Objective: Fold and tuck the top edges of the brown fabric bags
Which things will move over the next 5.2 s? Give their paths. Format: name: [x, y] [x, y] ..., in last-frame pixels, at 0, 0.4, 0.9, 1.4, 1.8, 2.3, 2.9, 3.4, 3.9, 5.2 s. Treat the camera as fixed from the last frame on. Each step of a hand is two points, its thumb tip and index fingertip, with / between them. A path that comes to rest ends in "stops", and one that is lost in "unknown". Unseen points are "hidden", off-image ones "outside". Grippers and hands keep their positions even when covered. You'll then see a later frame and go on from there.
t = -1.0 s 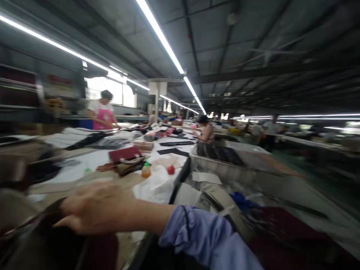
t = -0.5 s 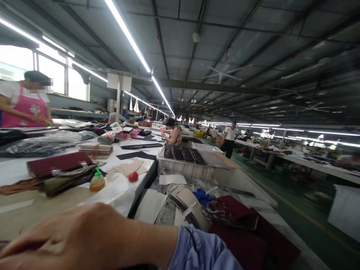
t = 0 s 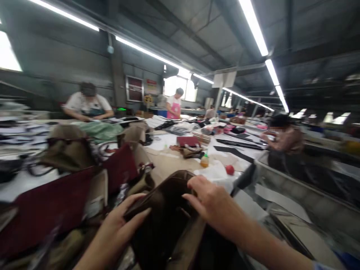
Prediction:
brown and burgundy fabric bag: [168, 225] [165, 228] [168, 229] [167, 228] [163, 230] [161, 227] [157, 224] [158, 220] [159, 218] [163, 218]
right hand: [183, 196]/[184, 191] [178, 189]/[180, 183] [183, 199]/[183, 204] [182, 209]/[185, 214] [173, 194]/[174, 200] [167, 189]/[169, 194] [164, 183]/[166, 187] [163, 182]/[166, 187] [165, 178]/[168, 179] [168, 178]/[166, 179]

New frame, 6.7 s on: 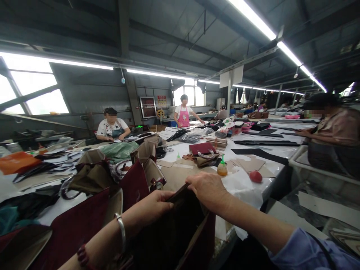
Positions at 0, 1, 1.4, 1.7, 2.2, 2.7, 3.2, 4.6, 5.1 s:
brown and burgundy fabric bag: [177, 232] [180, 229] [183, 227] [184, 225] [194, 232] [193, 227] [197, 231] [197, 247] [196, 244]
left hand: [180, 210]/[188, 201] [183, 211]/[190, 201] [190, 200]/[191, 191] [195, 192]/[197, 193] [196, 197]/[203, 194] [196, 195]/[201, 192] [196, 188]/[196, 188] [187, 199]/[195, 199] [185, 199]/[195, 197]
right hand: [190, 186]/[189, 187] [191, 184]/[191, 187] [192, 184]/[192, 186] [192, 190]/[193, 187] [206, 185]/[207, 188] [204, 181]/[204, 184] [211, 211]/[209, 187] [204, 204]/[203, 199] [200, 200]/[200, 199]

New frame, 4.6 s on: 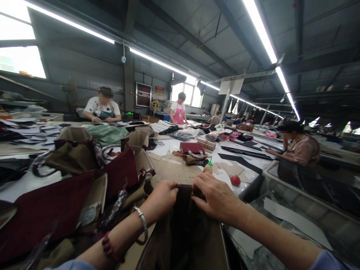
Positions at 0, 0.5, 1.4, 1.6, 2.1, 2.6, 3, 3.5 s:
brown and burgundy fabric bag: [184, 232] [183, 230] [186, 222] [185, 222] [187, 221] [192, 220] [199, 224] [197, 222]
left hand: [179, 190]/[186, 191] [178, 190]/[187, 189] [184, 188]/[190, 187] [183, 188]/[190, 188] [183, 189]/[185, 194] [189, 186]/[187, 193] stops
right hand: [196, 196]/[195, 191] [193, 192]/[191, 191] [195, 189]/[193, 191] [196, 191]/[194, 191] [196, 189]/[198, 193] [197, 192]/[201, 191] [205, 193]/[206, 189] [203, 192]/[203, 193]

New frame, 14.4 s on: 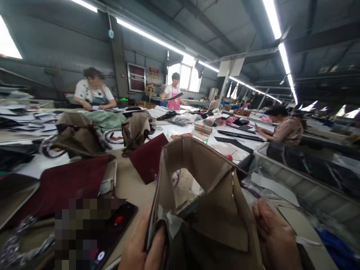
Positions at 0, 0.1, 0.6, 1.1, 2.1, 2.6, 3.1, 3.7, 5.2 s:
brown and burgundy fabric bag: [201, 214] [199, 218] [188, 223] [190, 222] [183, 233] [179, 251] [177, 249] [185, 241] [199, 195]
left hand: [162, 226]/[160, 202] [159, 222]/[157, 198] [165, 216]/[165, 194] [153, 212]/[154, 193] [158, 219]/[161, 195] [112, 242]/[115, 214] unknown
right hand: [258, 201]/[259, 217] [242, 207]/[237, 212] [217, 218]/[217, 188] [227, 206]/[222, 182] [206, 225]/[206, 205] unknown

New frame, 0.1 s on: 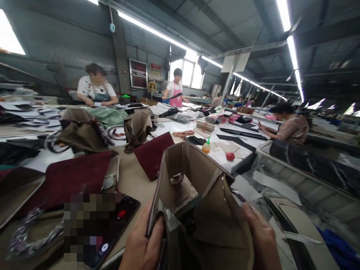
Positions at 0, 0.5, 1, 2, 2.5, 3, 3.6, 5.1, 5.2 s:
brown and burgundy fabric bag: [200, 214] [189, 218] [191, 218] [184, 228] [180, 244] [177, 243] [186, 236] [200, 191] [199, 191]
left hand: [160, 216]/[158, 194] [166, 211]/[166, 190] [154, 207]/[155, 189] [159, 214]/[162, 190] [113, 234]/[116, 208] unknown
right hand: [243, 204]/[238, 208] [217, 214]/[218, 185] [228, 203]/[224, 178] [206, 220]/[206, 201] unknown

